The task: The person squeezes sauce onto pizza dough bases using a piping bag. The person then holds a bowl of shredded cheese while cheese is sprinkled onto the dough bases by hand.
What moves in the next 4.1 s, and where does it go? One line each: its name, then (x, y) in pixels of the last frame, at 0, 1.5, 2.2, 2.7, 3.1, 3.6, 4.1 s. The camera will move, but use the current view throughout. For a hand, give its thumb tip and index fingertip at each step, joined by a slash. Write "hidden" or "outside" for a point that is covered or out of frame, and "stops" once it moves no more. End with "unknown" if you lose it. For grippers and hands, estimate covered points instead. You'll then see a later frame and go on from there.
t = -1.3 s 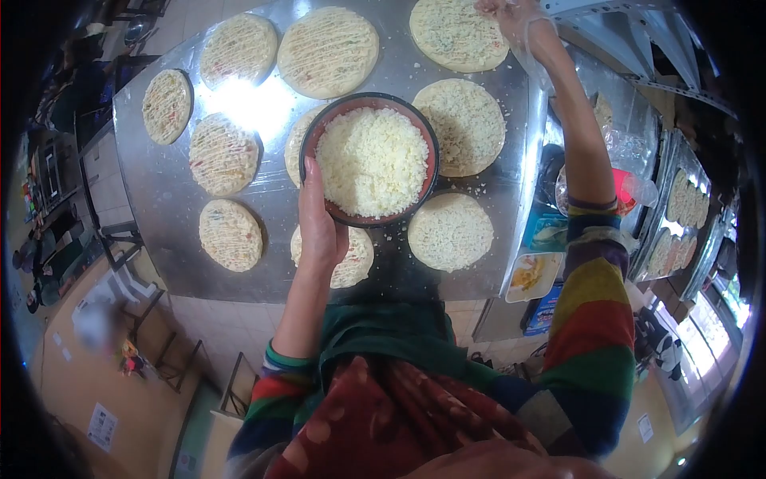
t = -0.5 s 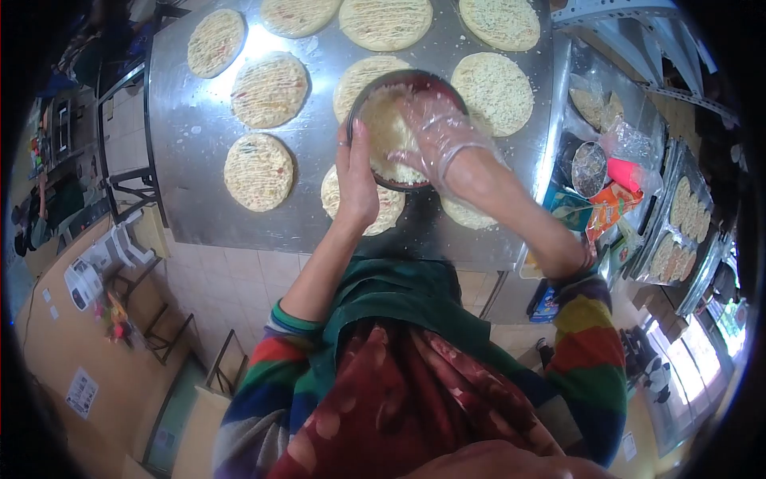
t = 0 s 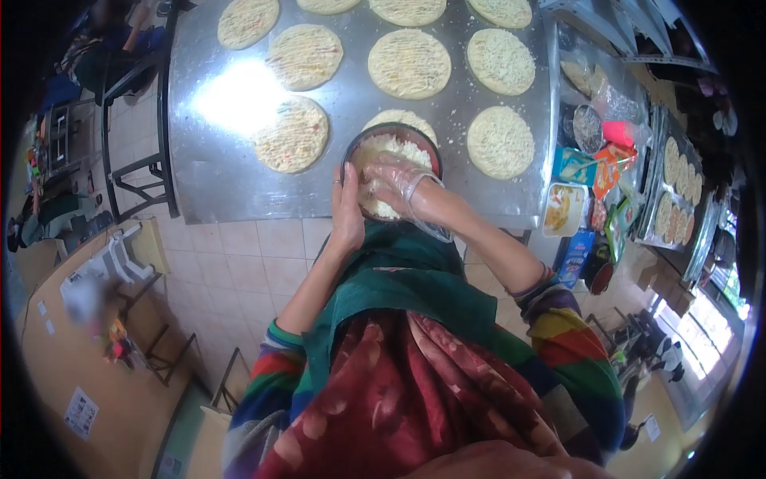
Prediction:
black and red bowl of shredded cheese: (393, 171) hidden (290, 237) (292, 237) (294, 236) stops
right hand: (376, 191)/(369, 169) (420, 117)/(414, 114) (373, 157)/(370, 149) (401, 134)/(399, 128) (416, 132)/(414, 128) (419, 151)/(415, 144) (433, 155)/(423, 145)

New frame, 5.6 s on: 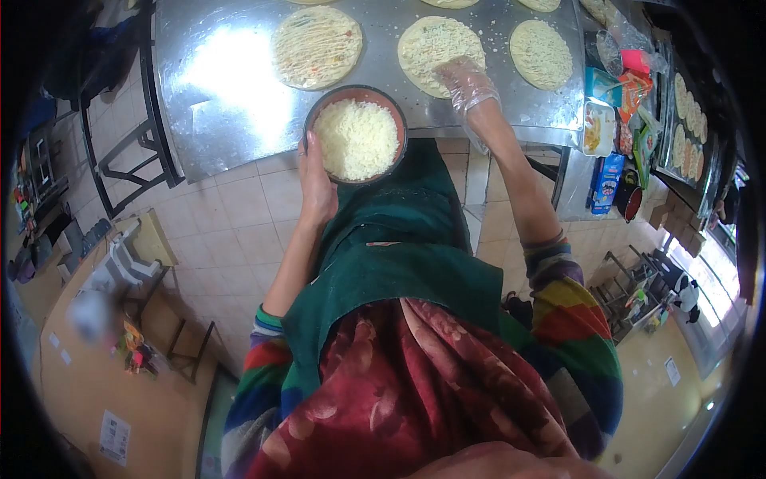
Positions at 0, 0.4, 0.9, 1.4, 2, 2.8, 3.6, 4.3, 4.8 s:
black and red bowl of shredded cheese: (356, 135) (348, 141) (346, 142) (344, 144) (343, 137) (341, 126) (357, 88) (361, 94) (348, 116)
right hand: (444, 77)/(437, 70) (438, 74)/(431, 68) (452, 43)/(440, 35) (467, 31)/(463, 24) (475, 56)/(467, 49) (482, 26)/(469, 17) (523, 8)/outside (503, 45)/(484, 28) (518, 49)/(501, 37)

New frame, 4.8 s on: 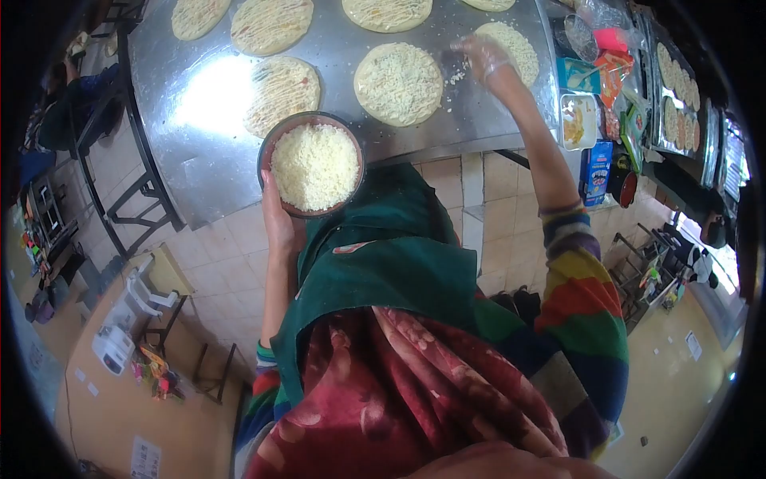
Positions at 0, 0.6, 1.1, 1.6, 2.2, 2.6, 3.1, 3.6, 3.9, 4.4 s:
black and red bowl of shredded cheese: (312, 165) (311, 173) (311, 178) (312, 180) (313, 179) (316, 173) (310, 158) (346, 95) (373, 67) (369, 41)
left hand: (264, 173)/(282, 153) (261, 182)/(279, 162) (261, 185)/(282, 166) (262, 186)/(282, 165) (263, 186)/(283, 167) (266, 179)/(287, 160) (259, 170)/(281, 151) (298, 99)/(300, 90) (320, 65)/(325, 63) (317, 40)/(333, 41)
right hand: (475, 59)/(456, 50) (475, 88)/(459, 72) (472, 102)/(459, 85) (471, 88)/(455, 71) (458, 113)/(457, 96) (444, 107)/(441, 97) (423, 87)/(419, 83) (341, 108)/(334, 77) (359, 87)/(353, 63) (371, 13)/(365, 10)

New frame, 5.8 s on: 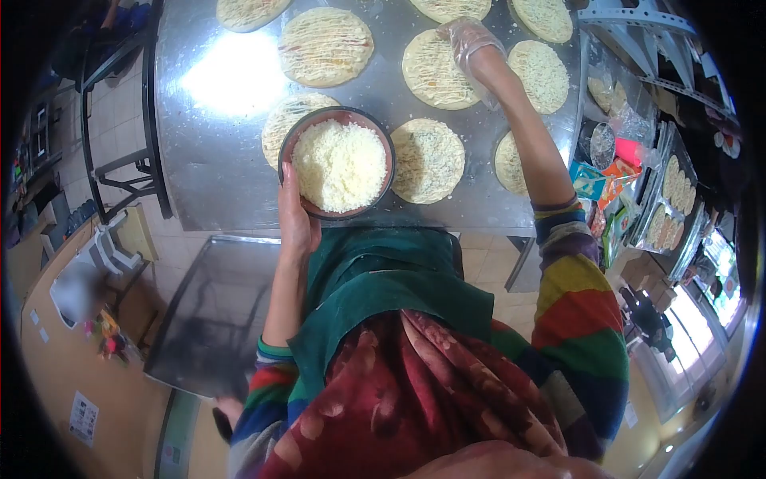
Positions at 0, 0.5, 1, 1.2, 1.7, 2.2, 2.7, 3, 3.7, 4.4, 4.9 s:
black and red bowl of shredded cheese: (337, 163) (343, 154) (349, 146) (385, 136) (390, 139) (358, 148) (345, 162) (345, 163) (347, 161) (404, 135) (384, 136)
right hand: (452, 38)/(442, 29) (431, 63)/(422, 55) (444, 71)/(433, 63) (376, 135)/(365, 116) (381, 158)/(375, 140) (434, 76)/(430, 71) (459, 87)/(451, 79) (459, 89)/(449, 80) (456, 71)/(454, 60) (392, 162)/(385, 143) (484, 67)/(480, 59)

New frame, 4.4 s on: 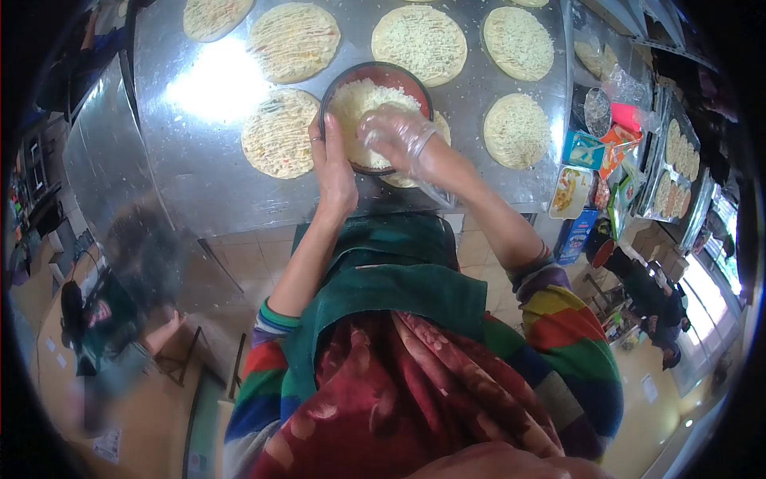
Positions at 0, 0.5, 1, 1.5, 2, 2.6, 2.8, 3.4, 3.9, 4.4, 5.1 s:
black and red bowl of shredded cheese: (377, 119) (357, 122) (327, 144) hidden hidden (286, 139) (273, 132) (291, 97) (324, 79) (336, 65) (379, 21)
left hand: (327, 117)/(334, 107) (302, 125)/(322, 111) (271, 153)/(295, 137) unknown
right hand: (366, 147)/(358, 128) (457, 39)/(453, 32) (452, 52)/(444, 46) (437, 13)/(436, 11) (442, 11)/(440, 10) (433, 12)/(433, 11) (429, 6)/(427, 7) (272, 123)/(271, 97) (343, 59)/(339, 53) (417, 28)/(406, 19) (365, 54)/(363, 28)

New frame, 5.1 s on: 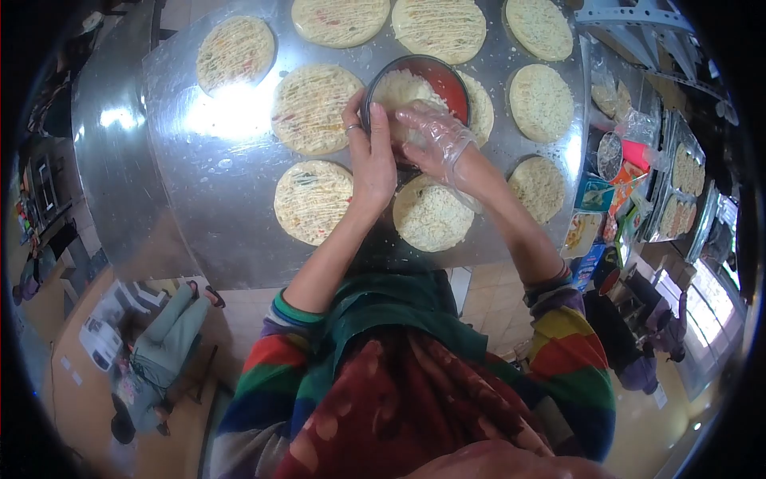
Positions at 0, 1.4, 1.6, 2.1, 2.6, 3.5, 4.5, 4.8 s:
black and red bowl of shredded cheese: (416, 111) (378, 134) (376, 135) (373, 132) (363, 131) (388, 107) (362, 101) (360, 104)
left hand: (378, 107)/(366, 94) (319, 135)/(333, 120) (317, 137)/(331, 122) (310, 135)/(329, 120) (302, 136)/(322, 122) (331, 104)/(346, 96) (304, 105)/(321, 95) (298, 109)/(319, 95)
right hand: (403, 146)/(400, 114) outside outside outside (417, 5)/(416, 9) (384, 129)/(375, 111) (485, 17)/(480, 13) (472, 29)/(467, 22)

